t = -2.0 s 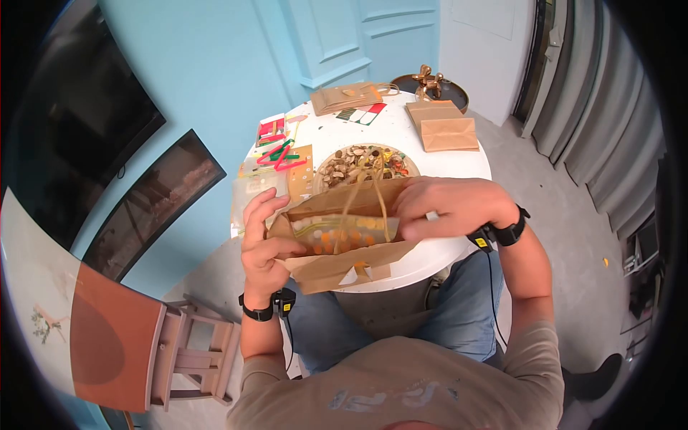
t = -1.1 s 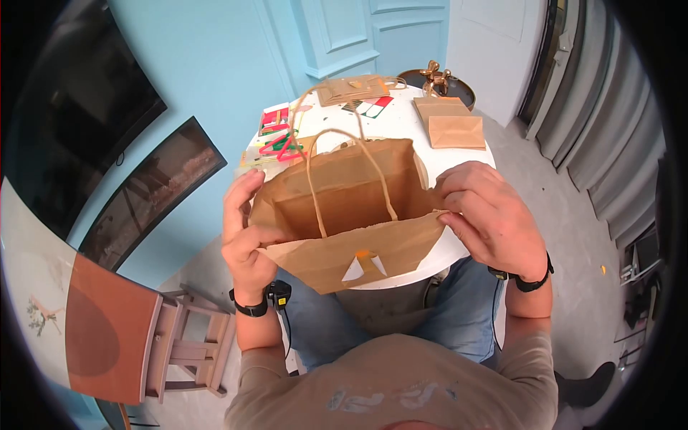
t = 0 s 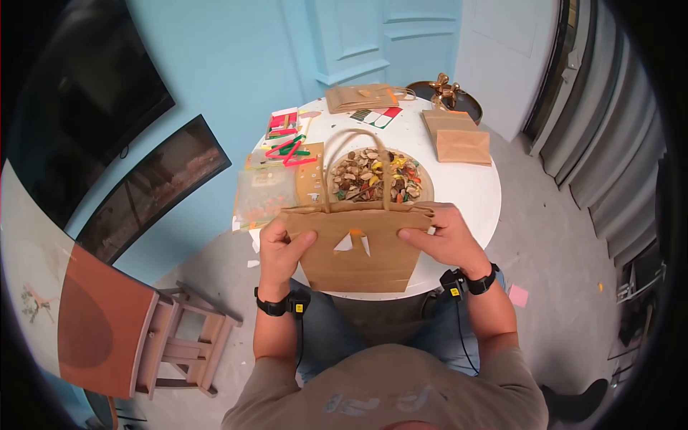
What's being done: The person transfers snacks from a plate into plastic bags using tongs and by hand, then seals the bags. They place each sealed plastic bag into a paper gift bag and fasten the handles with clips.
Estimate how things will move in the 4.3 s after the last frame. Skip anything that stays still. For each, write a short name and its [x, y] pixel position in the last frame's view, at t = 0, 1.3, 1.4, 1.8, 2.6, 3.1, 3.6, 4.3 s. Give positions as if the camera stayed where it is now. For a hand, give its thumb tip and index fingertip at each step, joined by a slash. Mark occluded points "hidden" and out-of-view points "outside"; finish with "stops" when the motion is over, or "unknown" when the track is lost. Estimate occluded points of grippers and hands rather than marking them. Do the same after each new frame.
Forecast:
brown paper gift bag with handles: [358, 245] [329, 108] [335, 105] [347, 108] [326, 115] [329, 109] stops
red sealing clip: [297, 157] [297, 157] [297, 157] [297, 157] [297, 157] [297, 157] [290, 162] [321, 98]
left hand: [311, 233]/[310, 214] [227, 187]/[232, 186] stops
right hand: [400, 238]/[395, 219] [332, 83]/[341, 83] [337, 75]/[346, 75] [344, 83]/[352, 81] [319, 86]/[329, 86] [316, 127]/[328, 124] [300, 161]/[302, 162] [328, 98]/[329, 103]

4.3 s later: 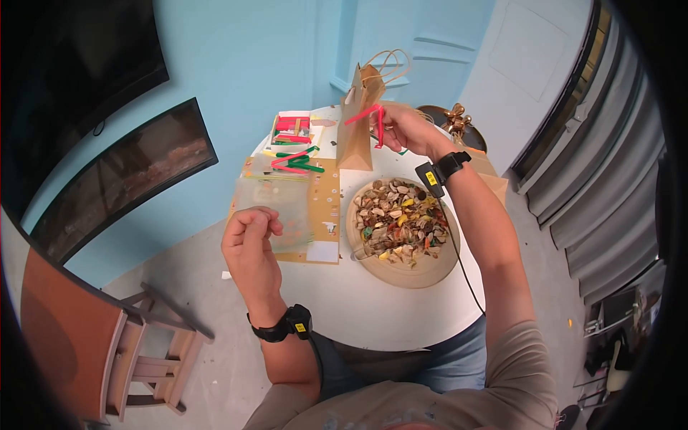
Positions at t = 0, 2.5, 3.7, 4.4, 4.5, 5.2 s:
red sealing clip: [372, 116] [359, 83] stops
clear zip bag with green seal: [276, 207] [276, 207] [285, 210] [328, 187] [406, 207] [465, 302]
right hand: [378, 117]/[377, 123] [373, 88]/[366, 94] [463, 215]/[462, 214] [467, 247]/[461, 238] [468, 263]/[458, 235] [464, 292]/[454, 294]

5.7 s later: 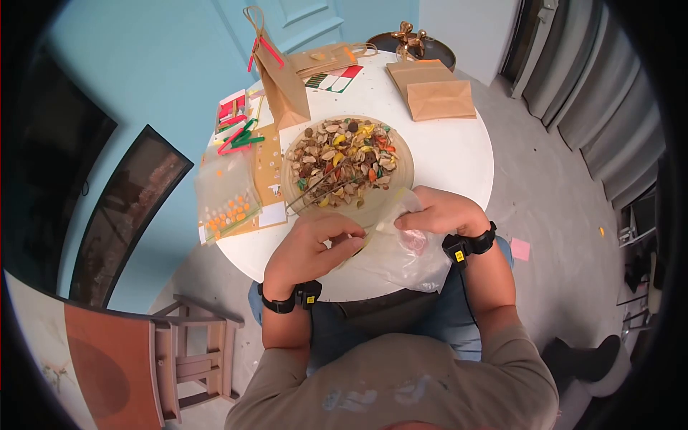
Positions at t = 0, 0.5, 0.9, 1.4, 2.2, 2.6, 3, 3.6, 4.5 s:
clear zip bag with green seal: [404, 245] [404, 252] [397, 197] [389, 200] [428, 194] [414, 189] [412, 185] [407, 188] hidden
metal tongs: [315, 192] [315, 192] [315, 192] [315, 192] [326, 188] [327, 185] [299, 175] [303, 172] [306, 173]
left hand: [358, 244]/[357, 236] [364, 237]/[361, 234] [374, 221]/[371, 222] [369, 222]/[357, 229] [332, 203]/[315, 177] [325, 196]/[314, 183] [301, 188]/[287, 188] [302, 183]/[292, 186] [306, 180]/[296, 179]
right hand: [398, 227]/[389, 222] [400, 232]/[390, 229] [379, 242]/[393, 215] [421, 200]/[419, 186] [454, 172]/[460, 180] [440, 164]/[447, 170] [443, 162]/[449, 167] [433, 162]/[442, 170] unknown

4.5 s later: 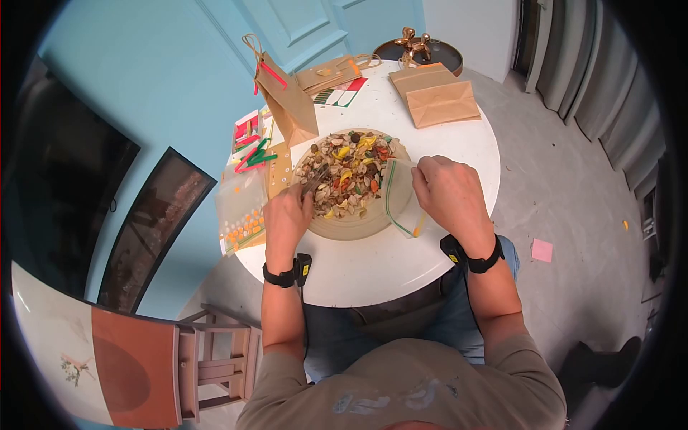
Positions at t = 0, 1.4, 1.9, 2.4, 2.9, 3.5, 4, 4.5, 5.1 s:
metal tongs: [313, 187] [377, 223] [305, 194] [301, 200] [304, 199] [326, 196] [365, 219] [309, 219] [315, 203]
left hand: [309, 194]/[301, 194] [365, 238]/[359, 220] [301, 210]/[289, 208] [297, 215]/[286, 215] [301, 212]/[292, 217] [317, 216]/[306, 209] [369, 237]/[359, 219] [312, 236]/[299, 225] [318, 211]/[305, 208]

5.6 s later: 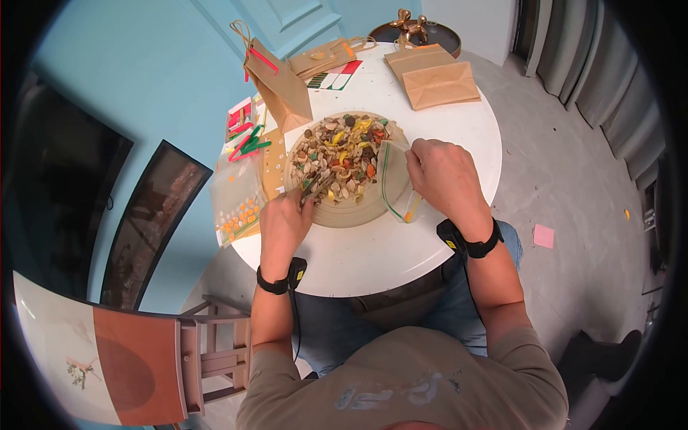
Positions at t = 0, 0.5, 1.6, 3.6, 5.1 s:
metal tongs: [314, 188] [341, 188] [314, 193] [321, 179] [297, 168]
left hand: [310, 201]/[300, 199] [329, 205]/[317, 198] [313, 207]/[299, 206] [324, 190]/[312, 187] [290, 177]/[283, 179]

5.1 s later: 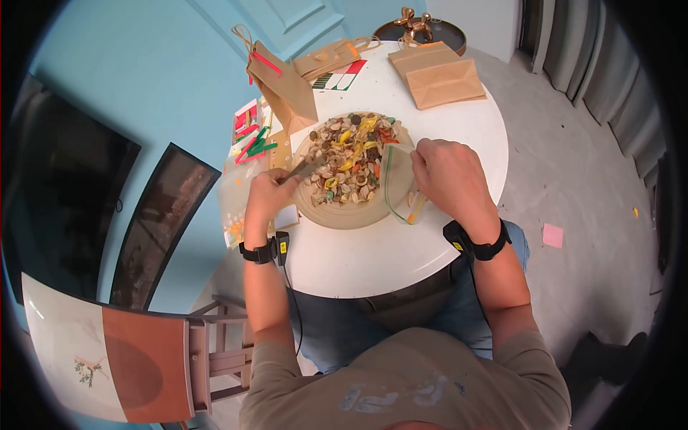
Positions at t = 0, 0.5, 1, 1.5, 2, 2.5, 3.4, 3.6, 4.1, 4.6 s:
metal tongs: [302, 170] [309, 180] [308, 181] [331, 181] [326, 198] [312, 203] [320, 191] [328, 187] [324, 191] [335, 179]
left hand: [295, 179]/[288, 180] [311, 192]/[300, 186] [307, 188]/[301, 189] [318, 200]/[309, 191] [321, 219]/[311, 205] [310, 215]/[298, 214] [314, 202]/[307, 201] [320, 203]/[312, 198] [328, 210]/[314, 207] [330, 190]/[317, 195]

